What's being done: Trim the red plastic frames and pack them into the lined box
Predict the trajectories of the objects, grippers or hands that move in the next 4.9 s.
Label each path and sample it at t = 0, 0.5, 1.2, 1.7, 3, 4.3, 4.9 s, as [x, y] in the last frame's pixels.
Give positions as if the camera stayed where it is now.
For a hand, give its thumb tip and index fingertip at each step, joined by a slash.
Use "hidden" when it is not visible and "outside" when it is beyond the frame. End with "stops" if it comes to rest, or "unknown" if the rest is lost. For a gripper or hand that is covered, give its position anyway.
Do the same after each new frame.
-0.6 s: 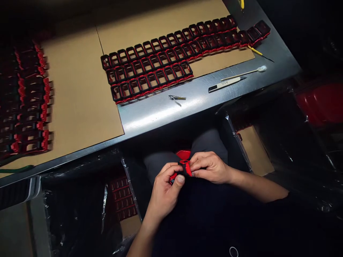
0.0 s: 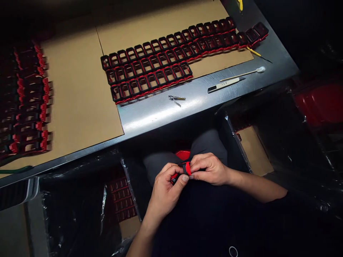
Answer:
red and black plastic frame: [185, 168] [185, 168] [183, 171] [183, 171] [185, 176] [186, 169] [184, 171]
left hand: [187, 174]/[186, 176] [186, 179]/[188, 175] [196, 182]/[188, 169] [188, 179]/[182, 174] [185, 180]/[168, 168] [189, 177]/[180, 157] [191, 179]/[180, 157]
right hand: [189, 178]/[186, 176] [188, 177]/[185, 175] [188, 176]/[184, 175] [192, 165]/[187, 165] [191, 174]/[187, 173] [190, 166]/[182, 164] [181, 166]/[183, 166]

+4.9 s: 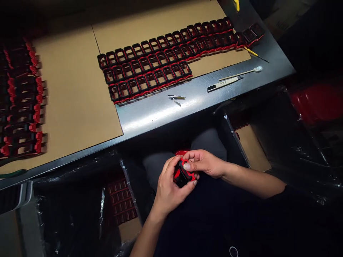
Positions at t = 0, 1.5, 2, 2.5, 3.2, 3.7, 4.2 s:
red and black plastic frame: [186, 171] [180, 172] [180, 172] [187, 174] [188, 173] [188, 175] [184, 178]
red and black plastic frame: [178, 178] [172, 180] [172, 183] [177, 183] [178, 182] [178, 184] [175, 185]
metal nail clipper: [176, 99] [176, 99] [178, 99] [199, 170] [201, 174] [200, 177] [195, 168]
left hand: [192, 178]/[181, 156] [188, 181]/[173, 158] [183, 179]/[172, 160] [191, 183]/[179, 159] [192, 183]/[180, 159] [193, 185]/[182, 161] [188, 183]/[177, 162]
right hand: [183, 165]/[184, 165] [191, 169]/[184, 173] [176, 105]/[179, 97] [204, 172]/[198, 167] [201, 185]/[199, 182] [202, 187]/[199, 186] [200, 175]/[200, 173]

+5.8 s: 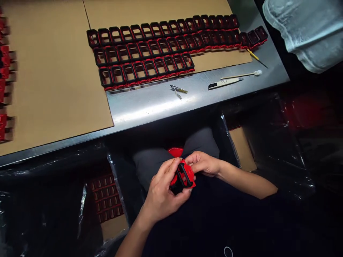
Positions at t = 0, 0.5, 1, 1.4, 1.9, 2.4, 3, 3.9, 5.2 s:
red and black plastic frame: [186, 175] [171, 176] [176, 173] [182, 167] [199, 155] [240, 135] [236, 133] stops
red and black plastic frame: [175, 183] [163, 182] [167, 179] [172, 174] [184, 164] [173, 162] [185, 155] [178, 166] [180, 168]
left hand: [185, 183]/[182, 158] [182, 188]/[161, 161] [186, 186]/[166, 156] [189, 180]/[174, 151] [198, 174]/[186, 145] [182, 160]/[175, 151] [181, 145]/[180, 140] [184, 185]/[173, 150] [179, 175]/[175, 151]
right hand: [185, 174]/[184, 175] [177, 175]/[174, 169] [180, 172]/[174, 169] [185, 172]/[181, 165] [205, 159]/[194, 153] [237, 132]/[239, 132] [230, 130]/[229, 132] [184, 183]/[180, 167] [188, 171]/[187, 175]

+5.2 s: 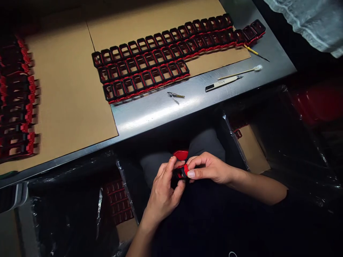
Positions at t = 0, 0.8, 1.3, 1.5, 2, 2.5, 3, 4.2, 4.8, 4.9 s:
left hand: [181, 179]/[175, 156] [180, 178]/[178, 160] [182, 175]/[181, 164] [183, 175]/[182, 162] [185, 180]/[183, 164] [184, 182]/[177, 159] [189, 188]/[174, 159] [187, 182]/[166, 161] [185, 179]/[167, 180] [184, 178]/[167, 185]
right hand: [187, 175]/[188, 179] [185, 179]/[189, 177] [185, 168]/[186, 172] [185, 172]/[187, 174] [185, 182]/[186, 180] [187, 188]/[188, 183] [186, 187]/[186, 182] [194, 169]/[187, 171] [184, 183]/[182, 173] [184, 183]/[183, 174]

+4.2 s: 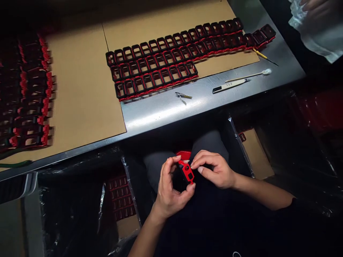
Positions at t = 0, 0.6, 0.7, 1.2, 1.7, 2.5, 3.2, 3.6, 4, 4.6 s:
red and black plastic frame: [187, 173] [186, 173] [187, 173] [190, 175] [191, 174] [178, 167] [183, 180] [191, 179] stops
metal nail clipper: [183, 96] [183, 96] [183, 96] [183, 96] [183, 96] [183, 96] [199, 160] [204, 178] [202, 180] [202, 181]
left hand: [191, 181]/[172, 159] [188, 178]/[173, 177] [188, 178]/[174, 182] [192, 183]/[162, 181] [194, 184]/[179, 155] [185, 172]/[171, 154] [188, 188]/[176, 163] [194, 187]/[186, 161] [193, 187]/[183, 161] [194, 188]/[184, 163]
right hand: [199, 169]/[191, 170] [189, 182]/[186, 171] [189, 182]/[187, 173] [194, 171]/[189, 169] [188, 166]/[193, 170] [194, 150]/[185, 154] [204, 159]/[197, 153] [204, 188]/[203, 187] [202, 190]/[201, 189] [203, 193]/[201, 190]

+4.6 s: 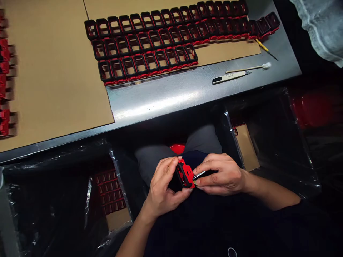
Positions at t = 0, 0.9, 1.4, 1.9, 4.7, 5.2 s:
red and black plastic frame: [185, 174] [171, 181] [173, 182] [176, 185] [254, 31] [243, 36]
metal nail clipper: [199, 176] [190, 98] [185, 85] stops
left hand: [189, 182]/[181, 158] [183, 190]/[162, 168] [182, 184]/[163, 177] [184, 186]/[170, 181] unknown
right hand: [199, 187]/[197, 184] [192, 107]/[192, 98] [180, 180]/[171, 177] [181, 181]/[185, 186] [248, 46]/[250, 28] [239, 47]/[236, 40]

